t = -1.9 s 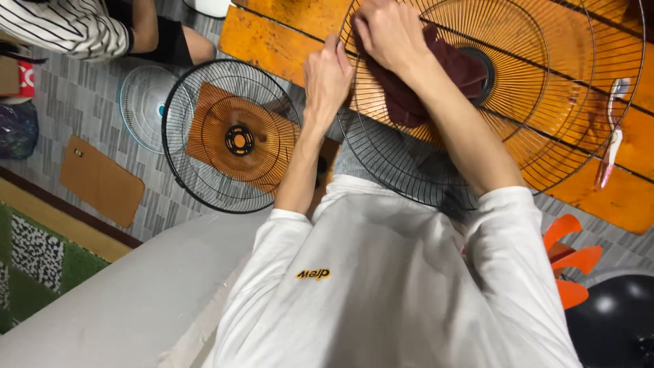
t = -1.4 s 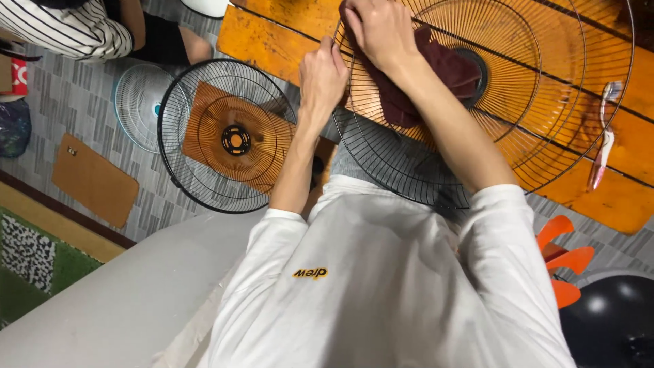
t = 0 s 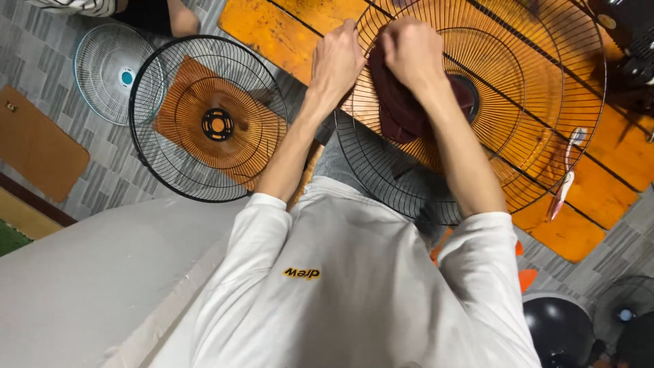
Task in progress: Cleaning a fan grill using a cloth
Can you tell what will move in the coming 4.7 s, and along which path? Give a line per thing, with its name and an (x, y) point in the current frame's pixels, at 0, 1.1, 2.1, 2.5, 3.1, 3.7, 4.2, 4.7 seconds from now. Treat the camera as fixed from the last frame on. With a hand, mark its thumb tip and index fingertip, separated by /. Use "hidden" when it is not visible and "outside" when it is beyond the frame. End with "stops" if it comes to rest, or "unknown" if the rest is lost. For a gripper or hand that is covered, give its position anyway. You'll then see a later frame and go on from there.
maroon cloth: (414, 90) (414, 77) (427, 87) (428, 65) (441, 63) (439, 68) (439, 66) (442, 60)
right hand: (392, 25)/(389, 28) outside/(424, 14) (441, 53)/(433, 57) (431, 7)/(448, 7) (376, 14)/(378, 13) (392, 2)/(398, 15) (381, 19)/(384, 20) (388, 10)/(387, 13)

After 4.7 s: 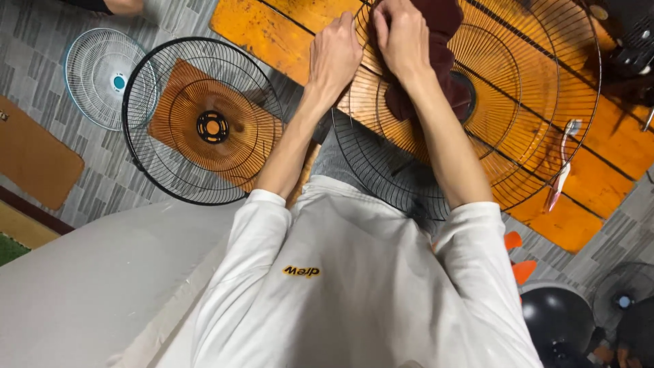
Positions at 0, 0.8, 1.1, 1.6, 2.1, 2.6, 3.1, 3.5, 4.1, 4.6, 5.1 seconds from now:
maroon cloth: (433, 59) (432, 61) (430, 64) (434, 67) (433, 65) (425, 69) (424, 70) (410, 80) (421, 72) stops
left hand: (348, 25)/(351, 28) (350, 24)/(342, 29) (350, 24)/(342, 47) (361, 21)/(356, 12) (359, 16)/(354, 19) (350, 28)/(347, 28) (348, 31)/(345, 33) (343, 33)/(341, 34) (337, 37)/(339, 37) (346, 22)/(350, 4) (343, 21)/(342, 24)
right hand: (379, 11)/(378, 14) outside/(379, 3) (373, 12)/(378, 15) (389, 7)/(384, 7) (375, 21)/(376, 21) (370, 18)/(372, 18) (366, 27)/(369, 33) (378, 20)/(374, 22) (373, 35)/(374, 35) (364, 19)/(367, 24) (363, 25)/(366, 26)

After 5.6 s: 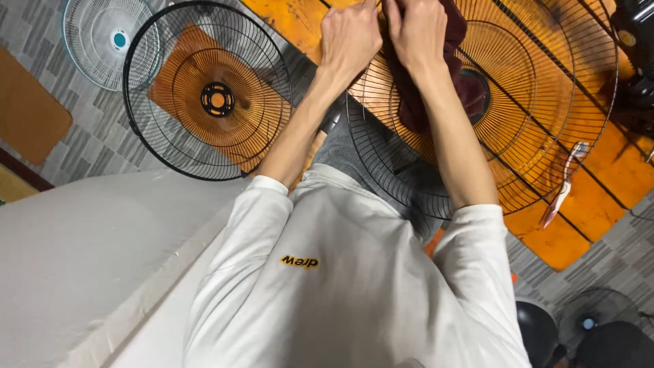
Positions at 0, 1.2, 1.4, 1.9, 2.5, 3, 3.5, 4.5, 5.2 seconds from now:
maroon cloth: (439, 67) (429, 80) (439, 75) (438, 76) (433, 81) (430, 81) (425, 82) (425, 82) (422, 78)
left hand: (370, 15)/(373, 0) (359, 26)/(360, 26) (366, 26)/(357, 33) (364, 29)/(359, 46) (369, 14)/(371, 6) (371, 17)/(367, 21) (368, 16)/(364, 19) outside (373, 2)/(371, 5)
right hand: (391, 4)/(398, 10) (400, 23)/(399, 23) (389, 7)/(388, 7) (390, 27)/(392, 26) (388, 12)/(388, 13) (399, 16)/(398, 22) (393, 16)/(395, 15) outside outside

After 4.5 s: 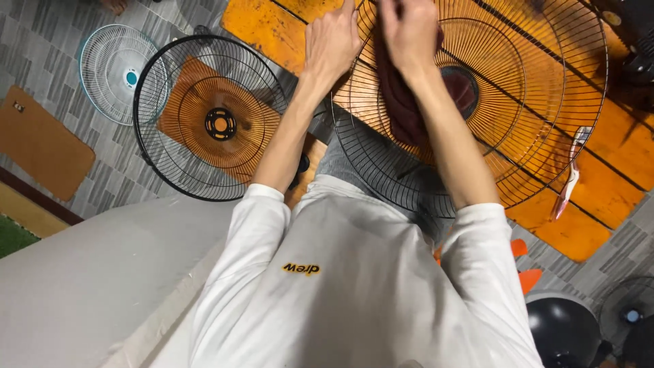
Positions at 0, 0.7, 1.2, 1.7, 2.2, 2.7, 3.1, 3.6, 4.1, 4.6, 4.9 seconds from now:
maroon cloth: (409, 84) (406, 80) (407, 74) (402, 82) (402, 94) (449, 33) (441, 46) (444, 46) (445, 42) (448, 46) (448, 48)
left hand: (349, 12)/outside (348, 14)/(347, 17) (347, 16)/(344, 16) (341, 30)/(337, 41) (337, 33)/(337, 52) (341, 24)/(343, 21) (343, 23)/(342, 24) (349, 23)/(344, 24) stops
right hand: outside/(381, 5) outside/(391, 5) (368, 9)/(371, 11) (356, 25)/(359, 22) (386, 30)/(383, 32) outside/(398, 10) (362, 24)/(367, 26) (372, 10)/(371, 13) (366, 22)/(369, 23) (375, 12)/(375, 10) (372, 16)/(377, 19)

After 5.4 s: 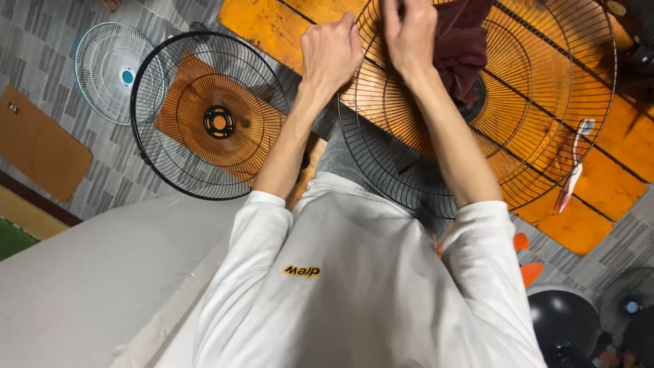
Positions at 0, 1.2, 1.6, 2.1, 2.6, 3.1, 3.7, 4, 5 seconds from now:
maroon cloth: (458, 43) (448, 48) (454, 43) (453, 42) (454, 43) (445, 53) (463, 54) (458, 51) (451, 62)
left hand: (350, 28)/(350, 28) (360, 10)/(360, 16) (357, 11)/(356, 17) (355, 14)/(354, 14) (365, 15)/(354, 25) (362, 19)/(349, 30) (360, 23)/(356, 22) (366, 10)/(362, 18) (355, 27)/(356, 33)
right hand: outside/(382, 4) (377, 14)/(381, 16) (378, 1)/outside outside/(379, 1) (383, 2)/(387, 1) (395, 25)/(391, 14) (412, 20)/(406, 23) (387, 3)/(389, 3) (380, 18)/(385, 20)

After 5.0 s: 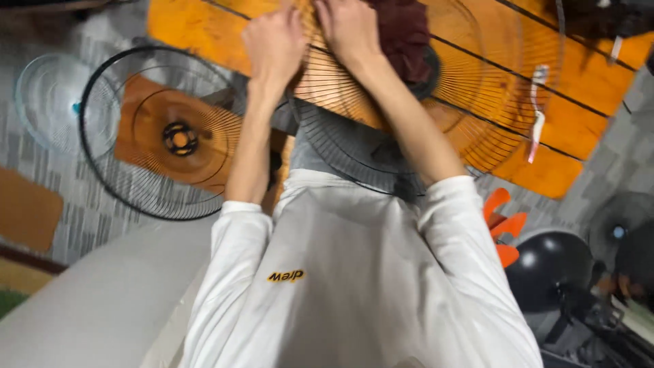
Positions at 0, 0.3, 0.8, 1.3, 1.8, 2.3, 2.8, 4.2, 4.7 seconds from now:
left hand: (292, 17)/(295, 23) (292, 19)/(292, 25) (297, 13)/(288, 32) (290, 8)/(287, 23) (290, 12)/(289, 28) (289, 15)/(288, 29) (290, 16)/(291, 27) (296, 0)/(298, 3) (297, 5)/(295, 8)
right hand: (317, 3)/(323, 4) (317, 5)/(321, 4) outside outside outside outside outside outside outside

